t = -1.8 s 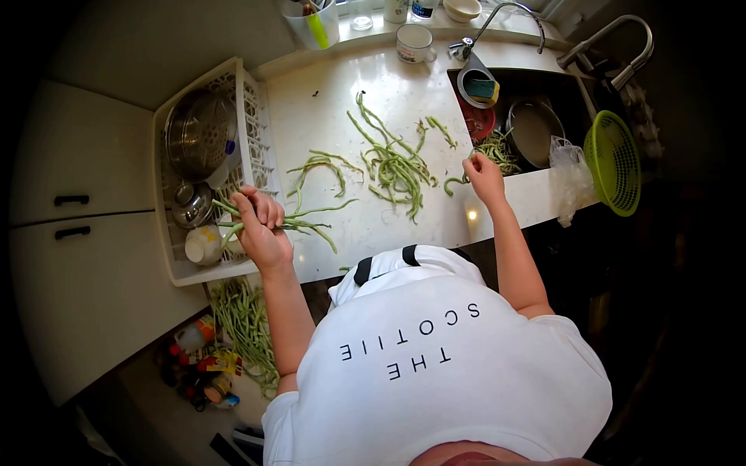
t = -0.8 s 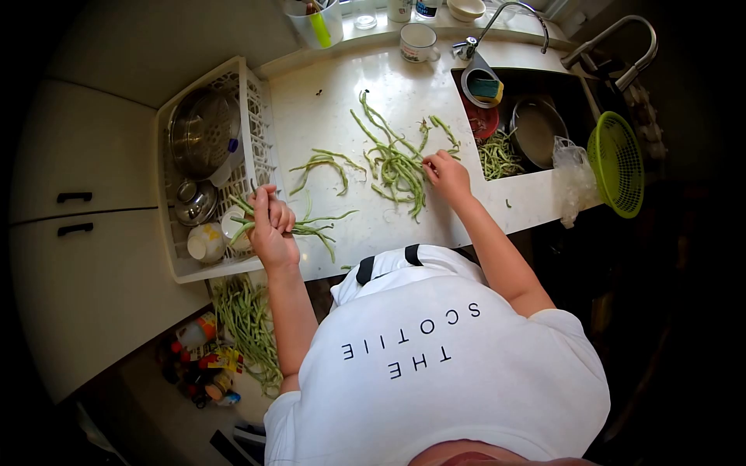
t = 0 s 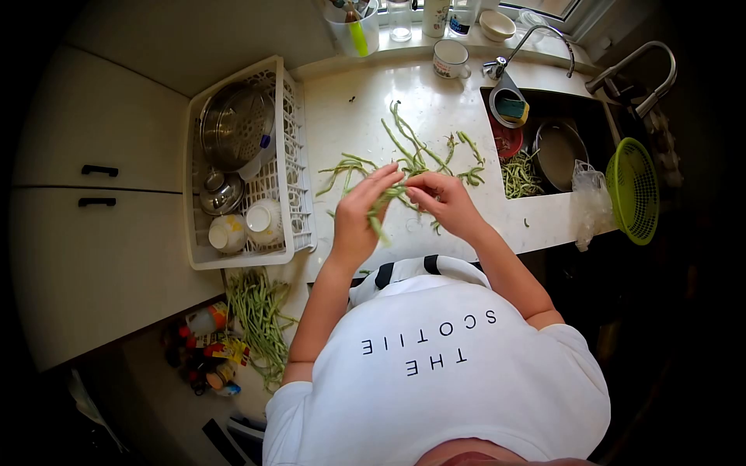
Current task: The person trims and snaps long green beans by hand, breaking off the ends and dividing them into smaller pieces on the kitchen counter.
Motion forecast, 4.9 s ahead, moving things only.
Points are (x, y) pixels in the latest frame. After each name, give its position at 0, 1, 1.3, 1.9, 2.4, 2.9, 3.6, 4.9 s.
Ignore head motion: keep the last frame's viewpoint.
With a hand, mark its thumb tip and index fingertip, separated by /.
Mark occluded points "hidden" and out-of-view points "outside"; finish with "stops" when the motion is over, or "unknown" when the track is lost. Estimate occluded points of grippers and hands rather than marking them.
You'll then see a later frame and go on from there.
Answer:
bunch of long green beans: (375, 210) (367, 213) (342, 207) (361, 192) (364, 202) (336, 199) (292, 203) (338, 184)
left hand: (388, 191)/(394, 174) (372, 207)/(375, 204) (345, 189)/(358, 190) (375, 181)/(367, 161) (387, 200)/(389, 198) (356, 175)/(352, 173) (289, 180)/(292, 180) (358, 166)/(357, 153)
right hand: (412, 189)/(406, 187) (466, 166)/(461, 165) (455, 173)/(455, 168) (426, 171)/(419, 171) (433, 176)/(420, 185) (388, 208)/(374, 209) (459, 150)/(455, 150) (403, 218)/(410, 212)

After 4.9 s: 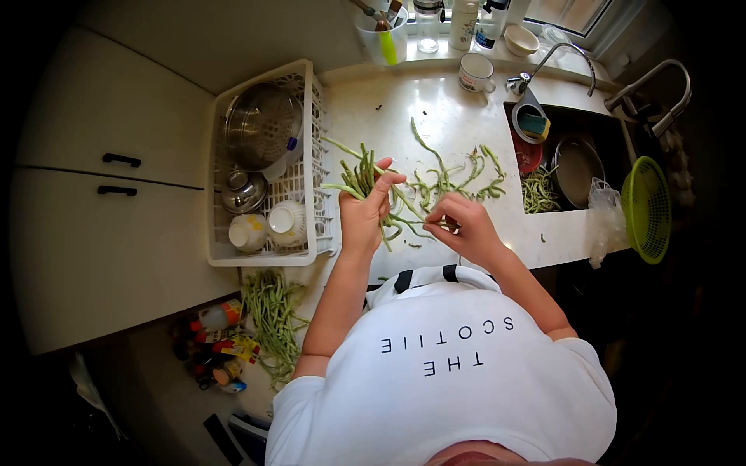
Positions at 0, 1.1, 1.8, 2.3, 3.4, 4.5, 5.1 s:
bunch of long green beans: (368, 191) (333, 194) (393, 206) (381, 208) (381, 197) (394, 213) (364, 206)
left hand: (389, 174)/(387, 161) (333, 171)/(343, 157) (410, 208)/(410, 214) (396, 204)/(401, 206) (399, 186)/(400, 192) (415, 205)/(411, 199) (372, 190)/(378, 181)
right hand: (429, 227)/(436, 223) (458, 212)/(457, 209) (443, 184)/(428, 167) (490, 158)/(486, 156) (431, 200)/(423, 196) (451, 191)/(447, 199) (462, 184)/(456, 175)

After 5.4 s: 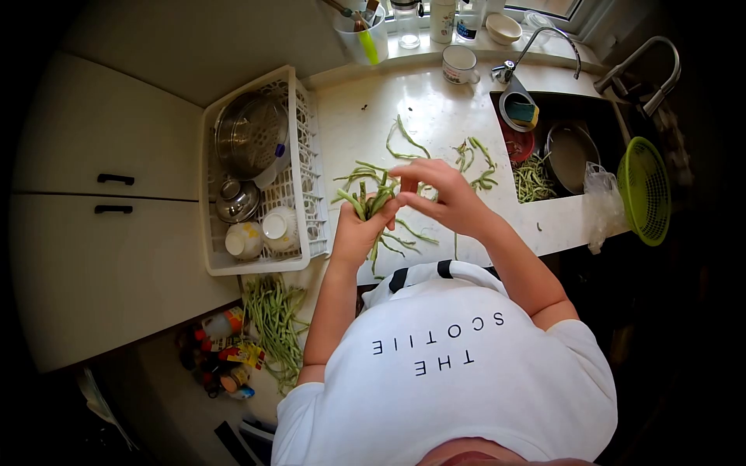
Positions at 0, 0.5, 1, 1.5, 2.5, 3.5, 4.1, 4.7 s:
bunch of long green beans: (373, 205) (374, 212) (400, 214) (344, 201) (330, 204) (325, 217) (366, 205) (366, 218)
long wavy green bean: (414, 142) (414, 142) (414, 142) (414, 142) (414, 142) (414, 142) (402, 152) (403, 172)
long bent green bean: (397, 155) (397, 155) (397, 155) (397, 155) (375, 188) hidden hidden hidden
left hand: (398, 201)/(397, 205) (398, 216)/(395, 213) (411, 220)/(409, 220) (359, 188)/(360, 184) (330, 179)/(341, 174) (311, 193)/(329, 198) (381, 196)/(386, 191) (371, 218)/(375, 203)
right hand: (404, 198)/(399, 187) (417, 220)/(416, 215) (431, 196)/(432, 201) (437, 165)/(436, 152) (420, 201)/(408, 200) (439, 177)/(444, 175) (408, 179)/(411, 178) (442, 174)/(433, 158)

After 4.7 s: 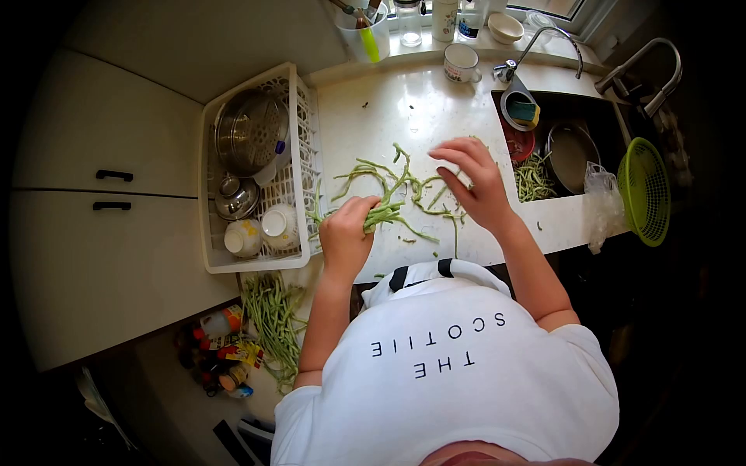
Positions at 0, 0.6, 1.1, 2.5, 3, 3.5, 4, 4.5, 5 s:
bunch of long green beans: (367, 216) (392, 216) (356, 199) (348, 209) (357, 209) (319, 213) (356, 196) (335, 198) (321, 203)
long wavy green bean: (404, 169) (422, 188) hidden hidden hidden hidden hidden hidden hidden
long slender green bean: hidden hidden hidden hidden hidden (427, 183) (413, 171) (396, 197) (370, 192)
left hand: (372, 215)/(377, 200) (392, 218)/(395, 206) (373, 191)/(373, 184) (337, 187)/(365, 171) (346, 191)/(365, 203) (310, 188)/(321, 185) (372, 184)/(381, 180) (355, 175)/(359, 171) (325, 181)/(331, 173)
right hand: (445, 171)/(436, 156) (450, 164)/(448, 175) (402, 213)/(395, 199) (413, 203)/(414, 200) (393, 223)/(399, 220) (447, 193)/(441, 188) (421, 173)/(413, 172) (413, 186)/(392, 205) (419, 211)/(406, 214)

